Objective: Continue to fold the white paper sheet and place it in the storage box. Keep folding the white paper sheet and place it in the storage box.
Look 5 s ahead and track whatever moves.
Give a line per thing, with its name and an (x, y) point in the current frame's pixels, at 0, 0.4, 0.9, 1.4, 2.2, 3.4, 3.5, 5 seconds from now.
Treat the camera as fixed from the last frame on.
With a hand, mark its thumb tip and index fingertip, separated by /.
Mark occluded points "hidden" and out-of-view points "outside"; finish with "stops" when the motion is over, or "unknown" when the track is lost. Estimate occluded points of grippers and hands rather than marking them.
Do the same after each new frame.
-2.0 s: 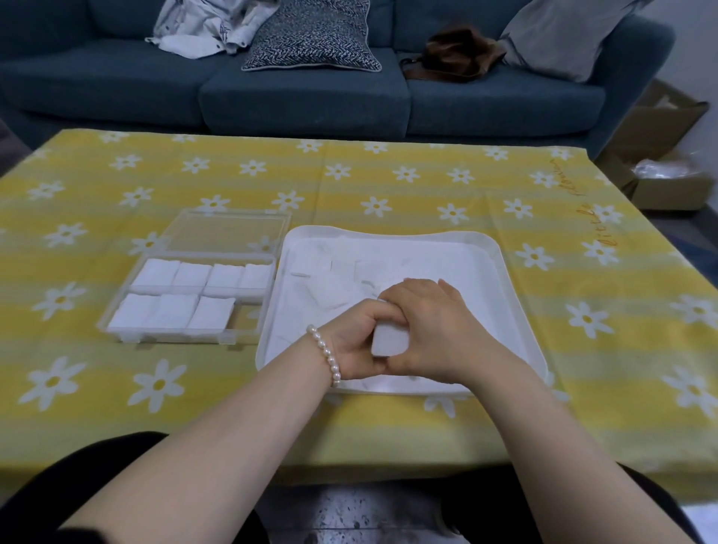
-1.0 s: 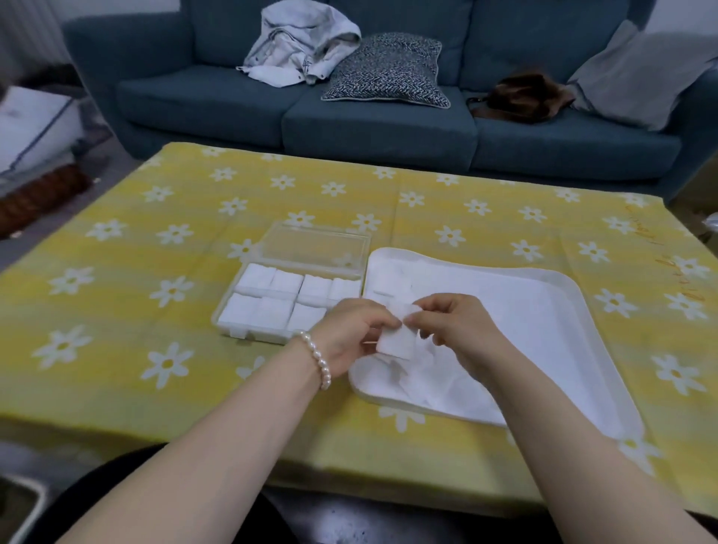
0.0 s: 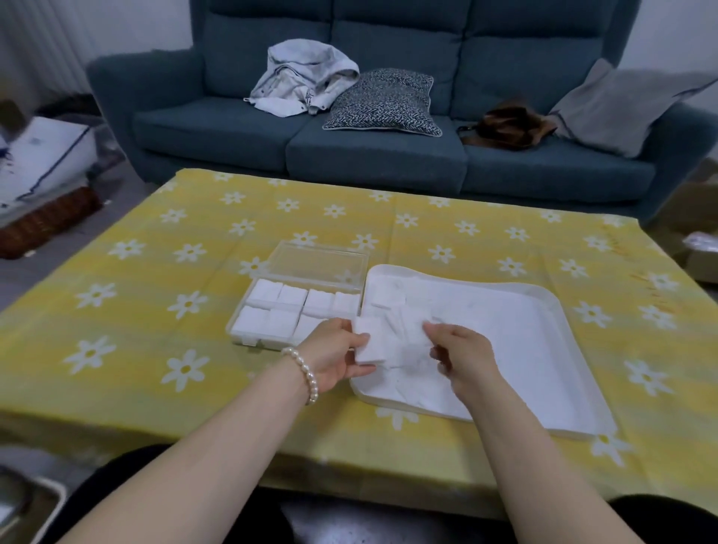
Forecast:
stack of white paper squares: (370, 340) (359, 337) (342, 337) (340, 329) (342, 332) hidden hidden (335, 327)
left hand: (370, 339)/(374, 330) (362, 346)/(363, 333) (351, 329)/(356, 333) (334, 319)/(333, 318) (328, 328)/(330, 328) (350, 310)/(360, 311) (358, 310)/(364, 309) (389, 304)/(421, 322)
right hand: (420, 326)/(427, 332) (370, 333)/(374, 341) (356, 335)/(366, 341) (410, 336)/(411, 336) (417, 346)/(418, 347) (407, 343)/(411, 341) (412, 338)/(414, 336) (409, 332)/(418, 328)

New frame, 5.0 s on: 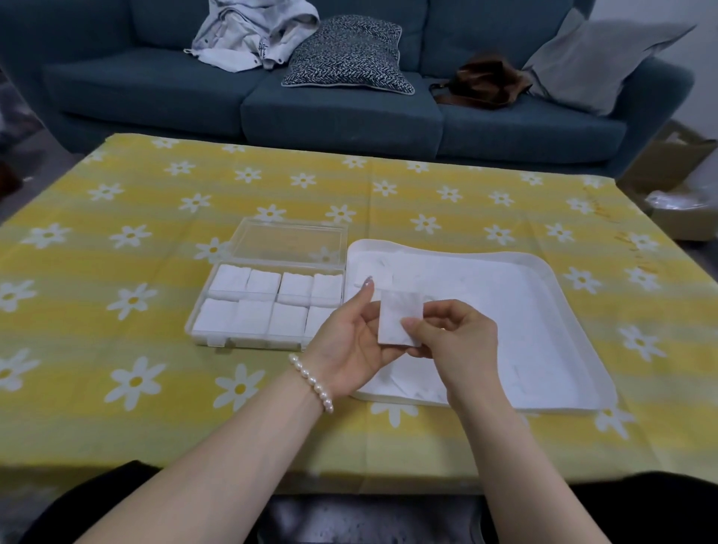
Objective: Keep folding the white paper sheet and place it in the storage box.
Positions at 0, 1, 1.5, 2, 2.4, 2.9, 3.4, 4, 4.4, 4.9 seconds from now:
stack of white paper squares: (401, 317) (355, 312) (352, 303) (385, 321) (379, 333) (330, 315) (251, 263) (258, 273) (263, 280) (263, 280)
white paper square: hidden (371, 273) (397, 265) (385, 322) (379, 334) (332, 315) (254, 263) hidden hidden hidden
left hand: (380, 288)/(417, 306) (361, 308)/(369, 299) (351, 301)/(363, 289) (373, 307)/(402, 312) (380, 334)/(393, 323) (320, 318)/(301, 305) (219, 272)/(230, 258) (263, 287)/(276, 278) (299, 299)/(289, 286) (386, 304)/(373, 297)
right hand: (406, 320)/(417, 315) (370, 276)/(365, 254) (396, 261)/(404, 267) (386, 309)/(402, 314) (383, 321)/(399, 320) (337, 309)/(348, 310) (269, 272)/(280, 261) (279, 285)/(272, 286) (378, 254)/(367, 247) (424, 269)/(424, 269)

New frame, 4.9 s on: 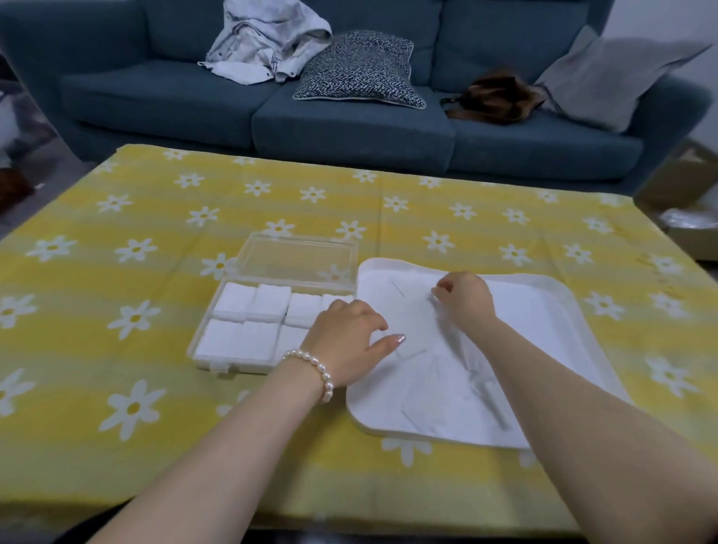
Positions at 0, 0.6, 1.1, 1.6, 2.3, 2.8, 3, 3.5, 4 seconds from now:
stack of white paper squares: hidden (420, 269) (381, 337) (391, 352) (400, 352) (400, 355) (401, 354) (402, 356) (404, 350)
left hand: (399, 331)/(385, 321) (387, 296)/(380, 292) (401, 284)/(411, 310) (386, 285)/(449, 321) (375, 277)/(453, 318) (382, 286)/(456, 332) (424, 310)/(454, 335) (406, 300)/(456, 334) (393, 293)/(447, 335)
right hand: (438, 291)/(437, 291) (408, 285)/(418, 281) (362, 347)/(377, 334) (374, 393)/(373, 278) (384, 392)/(381, 298) (401, 392)/(399, 319) (403, 387)/(401, 309) (388, 386)/(393, 310) (397, 387)/(401, 319)

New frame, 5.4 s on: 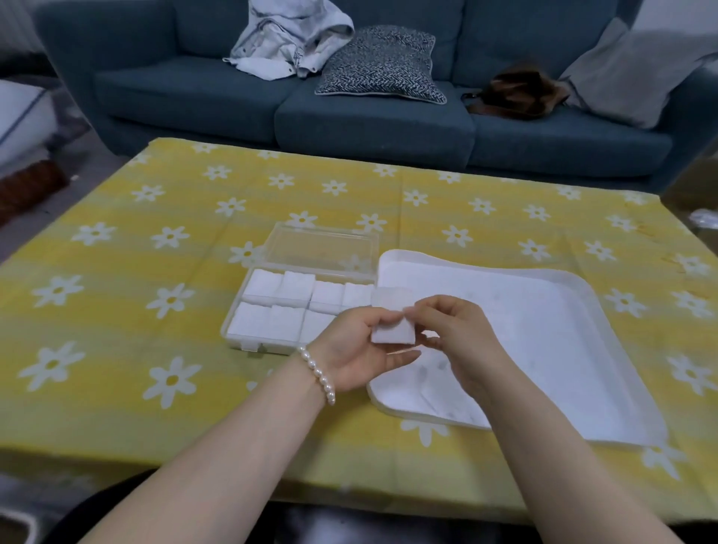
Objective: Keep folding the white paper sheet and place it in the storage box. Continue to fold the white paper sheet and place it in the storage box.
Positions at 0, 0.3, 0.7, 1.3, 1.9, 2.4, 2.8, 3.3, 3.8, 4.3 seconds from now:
stack of white paper squares: (393, 316) (342, 265) (318, 287) (328, 293) stops
stack of white paper squares: hidden hidden hidden hidden (486, 315) (490, 321) (454, 322) (441, 317) (434, 322) (424, 321)
left hand: (402, 317)/(426, 316) (302, 272)/(305, 267) (290, 280)/(295, 269) (304, 291)/(316, 282) (434, 345)/(449, 342) (441, 344)/(454, 341) (438, 295)/(464, 305) (427, 313)/(440, 307) (423, 310)/(432, 304) (417, 312)/(430, 296)
right hand: (404, 312)/(409, 320) (351, 270)/(359, 271) (345, 285)/(346, 285) (361, 282)/(354, 274) (501, 350)/(507, 312) (497, 334)/(505, 327) (449, 322)/(461, 305) (449, 320)/(462, 304) (443, 352)/(458, 340) (480, 335)/(484, 337)

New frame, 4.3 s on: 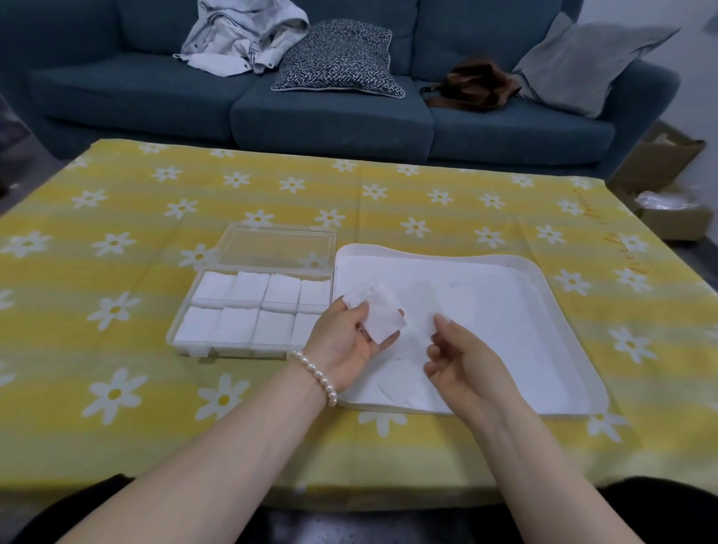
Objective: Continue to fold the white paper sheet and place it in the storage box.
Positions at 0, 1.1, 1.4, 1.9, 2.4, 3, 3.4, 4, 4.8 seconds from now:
stack of white paper squares: (377, 313) (385, 322) (387, 324) (402, 311) (389, 313) (385, 325) (359, 316) (268, 323) (272, 326)
left hand: (370, 305)/(382, 288) (375, 304)/(396, 296) (379, 295)/(405, 300) (380, 316)/(380, 302) (376, 307)/(365, 301) (375, 332)/(361, 314) (349, 326)/(337, 322) (257, 321)/(245, 313) (309, 304)/(313, 296)
right hand: (430, 323)/(433, 324) (424, 308)/(438, 328) (387, 333)/(405, 336) (407, 312)/(424, 326) (383, 315)/(395, 326) (384, 323)/(398, 321) (370, 303)/(382, 305) (302, 322)/(297, 309) (419, 321)/(410, 311)

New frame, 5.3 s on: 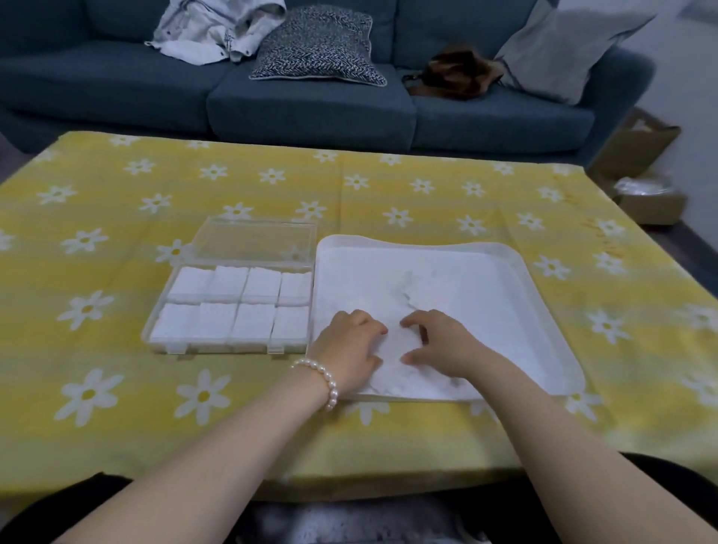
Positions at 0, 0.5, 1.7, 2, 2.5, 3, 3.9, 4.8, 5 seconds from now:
loose white paper sheets: (395, 340) (390, 332) (398, 312) (391, 316) (388, 314) (382, 316) (380, 313) (381, 312) (393, 303)
left hand: (382, 351)/(386, 321) (377, 338)/(373, 299) (375, 307)/(373, 305) (382, 305)/(381, 298) (372, 300)/(357, 297) (355, 274)/(397, 302) (359, 280)/(400, 298) (379, 306)/(404, 299) (363, 296)/(384, 284)
right hand: (400, 358)/(402, 320) (396, 335)/(399, 297) (419, 303)/(424, 304) (395, 313)/(405, 314) (397, 309)/(417, 309) (385, 310)/(397, 306) (389, 306)/(402, 303) (388, 296)/(397, 298) (405, 291)/(411, 290)

